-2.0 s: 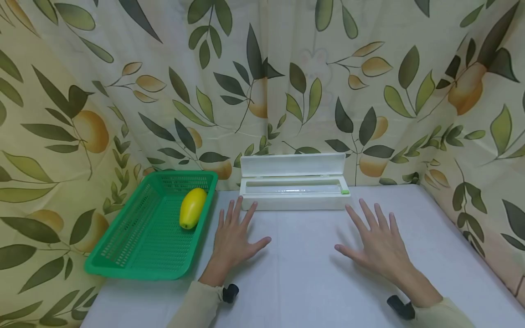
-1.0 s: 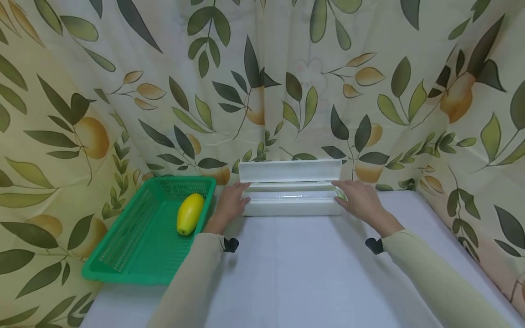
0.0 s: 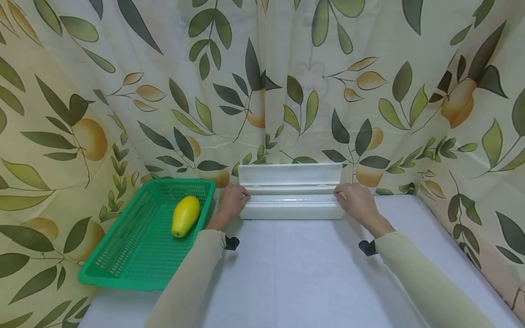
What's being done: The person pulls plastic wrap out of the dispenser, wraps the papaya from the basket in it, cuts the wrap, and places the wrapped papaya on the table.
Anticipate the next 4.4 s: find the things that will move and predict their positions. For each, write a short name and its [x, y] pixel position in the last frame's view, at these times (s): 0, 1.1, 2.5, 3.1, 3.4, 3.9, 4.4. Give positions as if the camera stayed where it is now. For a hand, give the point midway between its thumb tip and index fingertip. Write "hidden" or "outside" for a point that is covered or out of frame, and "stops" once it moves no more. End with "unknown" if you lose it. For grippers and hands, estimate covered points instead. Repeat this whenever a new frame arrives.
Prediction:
clear plastic wrap: [291, 199] [292, 192] [293, 183] [294, 179] [294, 177] [295, 175] [297, 174]
left hand: [260, 196] [256, 184] [250, 168] [247, 158] [246, 154] [242, 147] [238, 143]
right hand: [344, 195] [349, 182] [360, 163] [366, 153] [369, 149] [378, 141] [387, 137]

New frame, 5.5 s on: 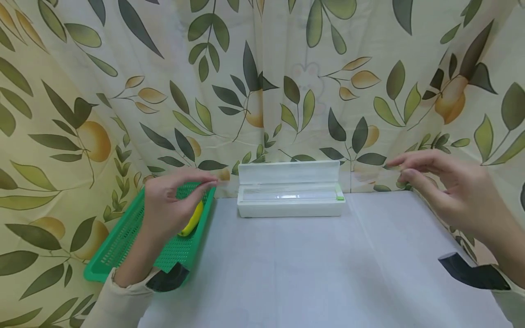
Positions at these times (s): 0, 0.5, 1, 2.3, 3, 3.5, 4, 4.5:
clear plastic wrap: [299, 187] [296, 222] [294, 253] [295, 270] stops
left hand: [226, 182] [226, 243] [233, 297] [253, 309] [251, 313] [251, 312] [251, 288] [226, 224]
right hand: [407, 173] [407, 237] [388, 289] [361, 316] stops

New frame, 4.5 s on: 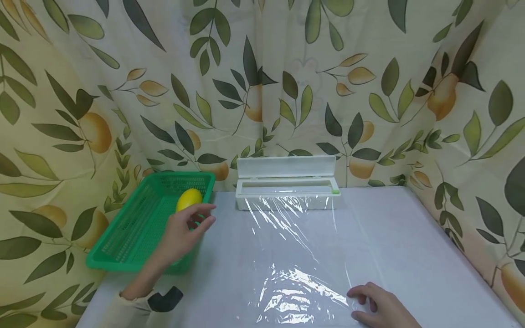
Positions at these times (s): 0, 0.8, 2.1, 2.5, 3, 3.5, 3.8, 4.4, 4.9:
yellow papaya: [189, 202] [189, 202] [189, 207] [189, 207] [182, 192] [201, 168] [237, 174] [291, 221] [298, 247]
left hand: [225, 215] [206, 189] [202, 199] [201, 199] [193, 183] [210, 164] [246, 172] [301, 223] [308, 248]

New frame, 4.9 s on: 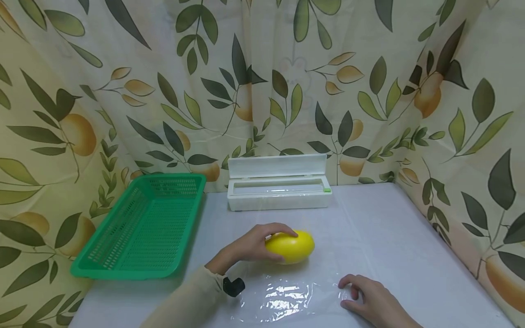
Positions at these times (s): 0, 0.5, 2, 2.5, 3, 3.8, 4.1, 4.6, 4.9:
clear plastic wrap: [286, 259] [286, 259] [287, 259] [286, 259] [287, 260] [287, 258] [286, 250] [285, 239] [283, 236]
left hand: [300, 248] [299, 257] [283, 251] [250, 295] [242, 319] [239, 300] [240, 276] [244, 250] [245, 232]
right hand: [348, 296] [348, 295] [351, 297] [350, 297] [356, 311] [357, 298] [357, 274] [348, 246] [344, 231]

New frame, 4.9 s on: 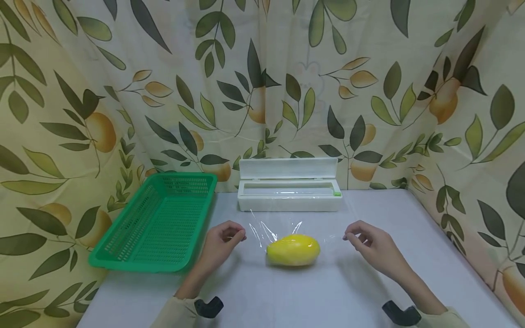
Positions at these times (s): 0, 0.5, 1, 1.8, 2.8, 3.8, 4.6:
left hand: [255, 232] [257, 224] [255, 228] [257, 232] [258, 235] [255, 235] [296, 253]
right hand: [354, 235] [346, 228] [347, 232] [343, 236] [343, 239] [347, 235] [318, 252]

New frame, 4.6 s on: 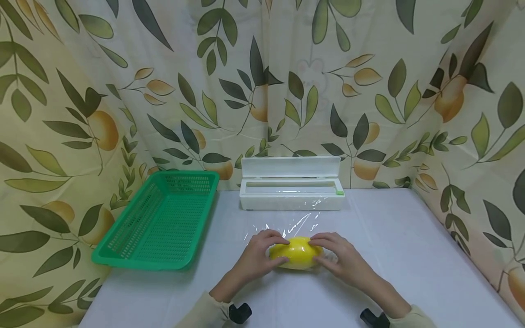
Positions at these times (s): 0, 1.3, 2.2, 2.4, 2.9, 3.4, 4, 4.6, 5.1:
yellow papaya: [296, 253] [293, 240] [293, 236] [293, 234] [293, 226] [292, 223] [293, 221] [292, 216] [291, 213]
clear plastic wrap: [294, 242] [293, 233] [293, 230] [293, 227] [293, 221] [292, 218] [293, 216] [292, 212] [291, 210]
left hand: [298, 252] [293, 234] [296, 229] [298, 230] [296, 220] [294, 218] [296, 220] [293, 214] [293, 210]
right hand: [321, 252] [317, 234] [315, 228] [313, 231] [313, 220] [311, 218] [312, 219] [312, 212] [311, 208]

